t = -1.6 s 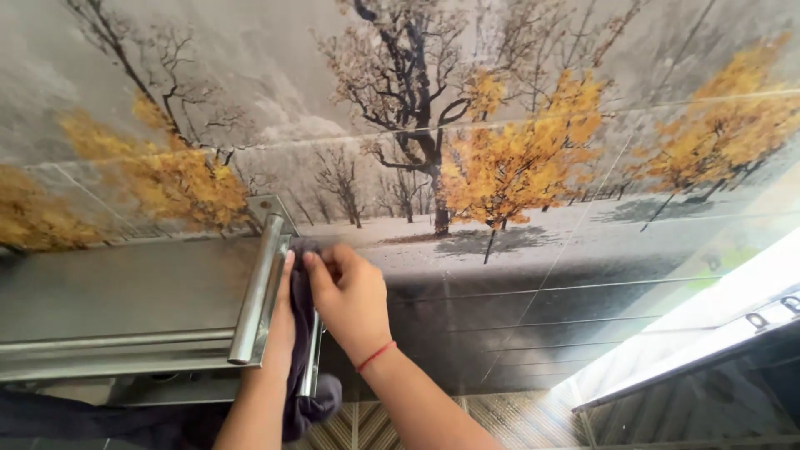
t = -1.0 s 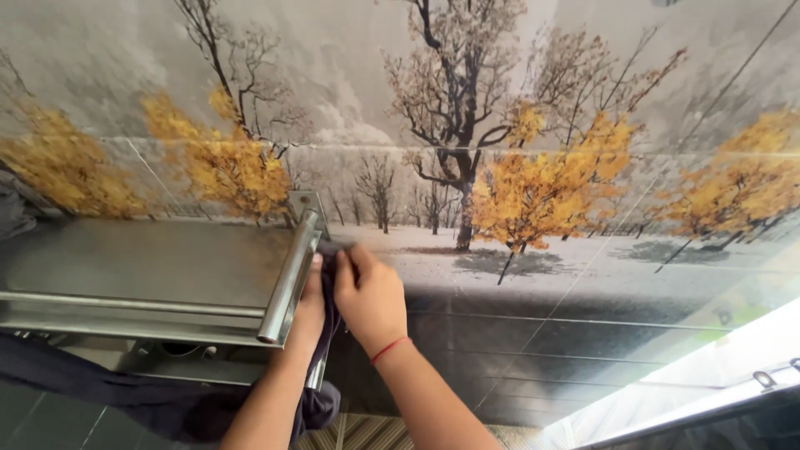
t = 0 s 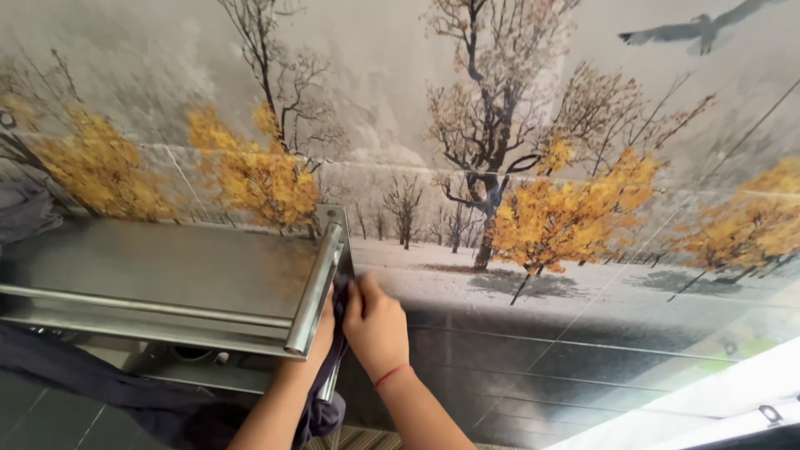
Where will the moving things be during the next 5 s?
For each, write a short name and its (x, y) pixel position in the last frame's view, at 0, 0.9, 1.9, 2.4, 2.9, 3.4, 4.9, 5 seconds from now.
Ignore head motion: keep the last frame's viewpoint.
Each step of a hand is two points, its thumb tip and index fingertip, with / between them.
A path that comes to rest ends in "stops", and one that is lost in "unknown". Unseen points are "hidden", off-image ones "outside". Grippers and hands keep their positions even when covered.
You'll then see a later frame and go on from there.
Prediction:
long dark purple cloth: (135, 397) (112, 391) (105, 390) (126, 384) (139, 400) (166, 399) (190, 398) (193, 395)
left hand: (327, 284)/(326, 273) (329, 304)/(317, 292) (347, 354)/(354, 315) (324, 406)/(318, 373) (376, 391)/(352, 344) (391, 343)/(348, 316) (338, 329)/(337, 328) (331, 326)/(346, 324)
right hand: (352, 284)/(358, 294) (347, 301)/(357, 314) (366, 316)/(341, 331) (354, 339)/(329, 358) (373, 348)/(358, 348) (383, 338)/(369, 330) (368, 363)/(366, 338) (359, 361)/(361, 336)

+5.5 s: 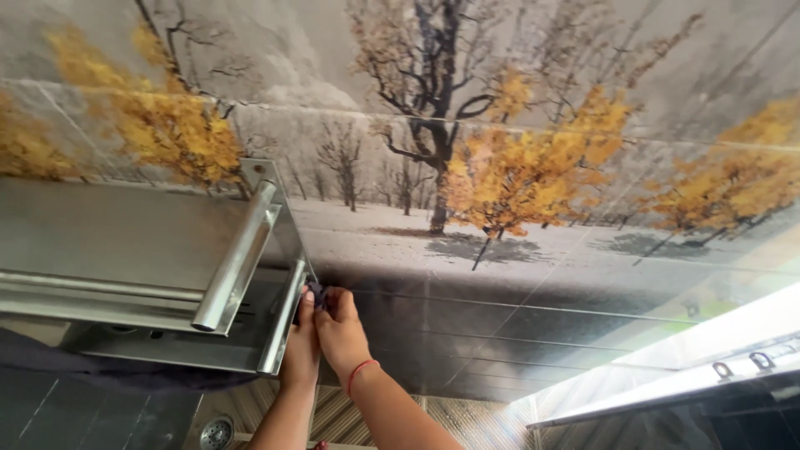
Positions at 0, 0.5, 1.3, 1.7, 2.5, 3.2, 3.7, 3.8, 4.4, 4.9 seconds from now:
long dark purple cloth: (119, 373) (120, 372) (112, 372) (104, 372) (78, 381) (65, 368) (31, 354) (16, 362) outside (26, 328)
left hand: (308, 294)/(308, 292) (306, 295)/(318, 295) (317, 294)/(310, 303) (298, 298)/(308, 294) (236, 377)/(253, 368) (178, 361)/(190, 346) (132, 364)/(166, 339) (113, 370)/(157, 343) (140, 385)/(156, 352) (141, 366)/(154, 356)
right hand: (319, 309)/(324, 291) (321, 300)/(329, 291) (323, 299)/(326, 306) (324, 310)/(327, 309) (306, 340)/(279, 365) (278, 341)/(275, 330) (220, 352)/(218, 362) (206, 351)/(202, 365) (181, 355)/(173, 384) (179, 348)/(176, 367)

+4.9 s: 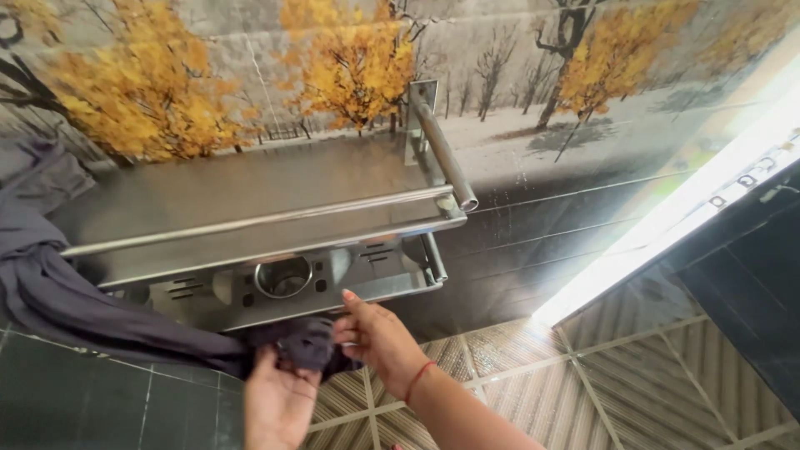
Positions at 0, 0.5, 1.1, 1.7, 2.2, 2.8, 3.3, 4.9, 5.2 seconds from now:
long dark purple cloth: (150, 335) (135, 333) (114, 343) (108, 341) (115, 342) (92, 347) (93, 338) (95, 340) (108, 334)
left hand: (274, 345)/(282, 333) (237, 352)/(247, 334) (171, 362)/(189, 341) (189, 350)/(210, 314) (205, 375)/(236, 341) (174, 361)/(223, 318) (151, 377)/(214, 325) (163, 413)/(225, 345) (125, 381)/(195, 321)
right hand: (349, 293)/(346, 314) (310, 305)/(317, 324) (287, 308)/(294, 328) (280, 313)/(280, 331) (276, 316)/(272, 348) (273, 323)/(276, 350) (276, 319)/(282, 347) (266, 313)/(255, 317) (259, 304)/(258, 322)

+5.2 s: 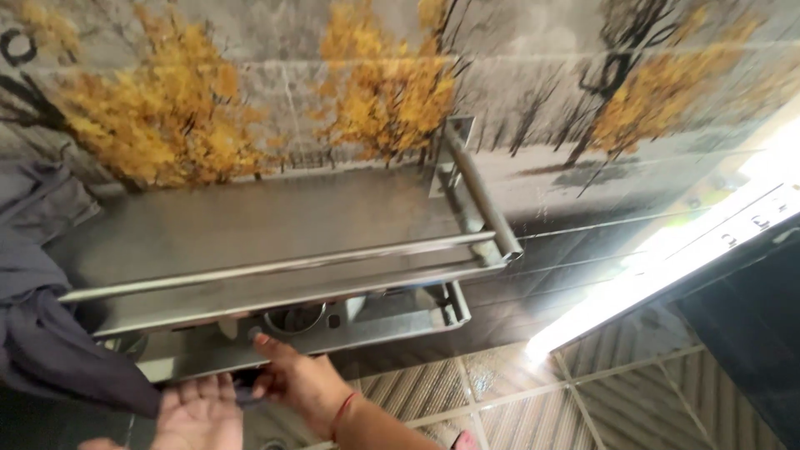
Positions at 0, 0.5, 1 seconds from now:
long dark purple cloth: (88, 369) (58, 372) (61, 366)
left hand: (105, 424)/(183, 352) (55, 439)/(154, 349) (54, 414)/(122, 335)

